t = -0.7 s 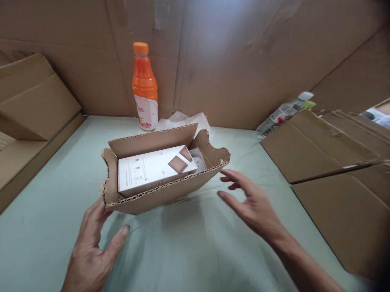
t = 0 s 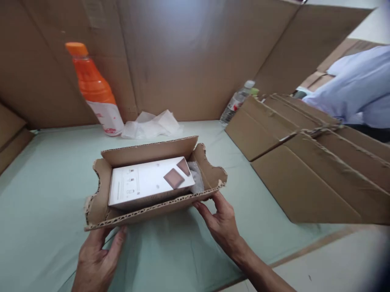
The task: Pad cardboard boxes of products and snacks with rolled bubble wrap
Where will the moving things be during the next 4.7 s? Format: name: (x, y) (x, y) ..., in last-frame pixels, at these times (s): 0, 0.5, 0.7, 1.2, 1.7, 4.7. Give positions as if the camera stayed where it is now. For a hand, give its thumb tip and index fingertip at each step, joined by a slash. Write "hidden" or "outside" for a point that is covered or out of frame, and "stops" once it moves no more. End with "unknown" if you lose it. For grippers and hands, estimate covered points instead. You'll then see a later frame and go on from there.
cardboard box holding a white product carton: (155, 187) (236, 142) (239, 136) (248, 130) (244, 127) (244, 127)
cardboard box holding snack bags: (9, 126) (9, 126) (9, 126) (9, 126) (9, 126) (96, 204)
left hand: (124, 226)/(121, 214) (203, 153)/(198, 138) (216, 159)/(210, 142) (225, 163)/(223, 146) (215, 246)/(215, 222) (88, 228)/(83, 220)
right hand: (200, 200)/(201, 199) (240, 177)/(244, 168) (239, 174)/(241, 164) (237, 172)/(241, 159) (228, 169)/(234, 159) (165, 214)/(159, 179)

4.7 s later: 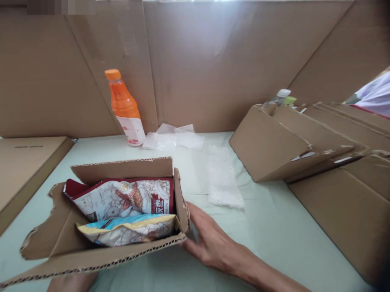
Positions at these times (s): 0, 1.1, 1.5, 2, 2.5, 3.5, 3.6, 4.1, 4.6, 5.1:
cardboard box holding snack bags: (116, 223) (155, 176) (152, 170) (154, 171) (153, 170) (140, 153) stops
bubble wrap strip: hidden hidden (200, 142) (204, 140) (221, 206) (208, 195) (174, 223) (179, 234) (179, 235) (184, 272)
bubble wrap sheet: (222, 174) (222, 174) (222, 174) (222, 174) (222, 174) (222, 174) (222, 174) (220, 172) (195, 125) (192, 133)
left hand: (105, 242)/(101, 232) (134, 209)/(128, 210) (136, 206)/(130, 203) (135, 206)/(130, 201) (136, 208)/(128, 197) (131, 211)/(116, 191) (161, 248)/(150, 213) (146, 223)/(146, 210) (142, 223)/(143, 213) (161, 279)/(177, 275)

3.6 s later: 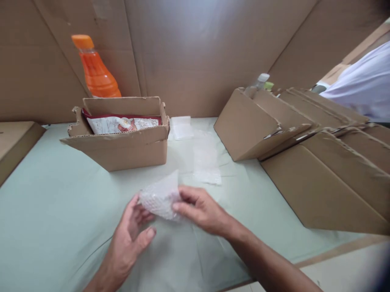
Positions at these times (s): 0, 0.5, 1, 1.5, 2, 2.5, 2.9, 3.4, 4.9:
bubble wrap strip: (161, 197) (167, 208) (168, 209) (170, 232) (216, 200) (187, 197) (187, 194) (187, 197) (175, 209)
bubble wrap sheet: (207, 161) (204, 152) (182, 106) (175, 115) stops
left hand: (149, 219)/(138, 192) (134, 201)/(135, 191) (131, 202)/(132, 195) (149, 240)/(161, 232) (182, 274)/(188, 273) (167, 240)/(170, 217) (170, 242)/(177, 230) (171, 238)/(172, 204) (166, 222)/(171, 203)
right hand: (174, 207)/(174, 209) (208, 143)/(213, 149) (163, 102)/(165, 109) (168, 204)/(161, 197) (220, 185)/(228, 157) (188, 156)/(187, 145) (217, 219)/(198, 216) (206, 212)/(201, 216) (193, 229)/(186, 218)

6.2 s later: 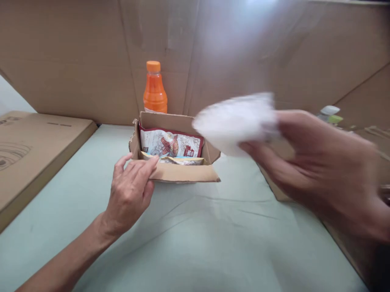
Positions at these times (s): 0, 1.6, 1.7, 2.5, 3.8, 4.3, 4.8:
cardboard box holding snack bags: (174, 152) (154, 186) (173, 186) outside hidden hidden hidden
bubble wrap strip: hidden (161, 186) (179, 189) hidden hidden hidden hidden
left hand: (147, 173)/(162, 153) (129, 220)/(120, 194) (145, 218)/(139, 192) outside/(316, 242) outside outside outside

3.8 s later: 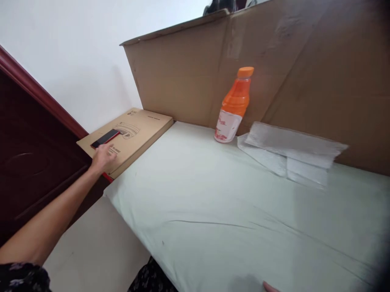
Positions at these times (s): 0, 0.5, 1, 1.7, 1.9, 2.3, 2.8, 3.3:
smartphone in a red case: (105, 138) (108, 135) (134, 152) (221, 228) (218, 220) (212, 216) stops
left hand: (120, 151)/(118, 146) (110, 139)/(104, 139) (131, 162)/(128, 150) (208, 211)/(207, 211) (206, 209)/(205, 208) (200, 206)/(203, 206) (202, 206)/(204, 206) (202, 206)/(206, 206)

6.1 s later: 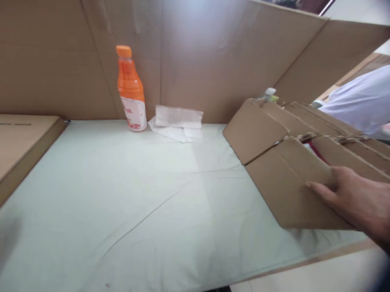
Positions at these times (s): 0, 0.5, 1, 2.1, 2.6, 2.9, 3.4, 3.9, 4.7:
cardboard box holding snack bags: hidden hidden (189, 199) (214, 178) (335, 200) (329, 193) stops
bubble wrap strip: hidden hidden (177, 195) (201, 179) (241, 174) (270, 171) (331, 163) (233, 204) (226, 203)

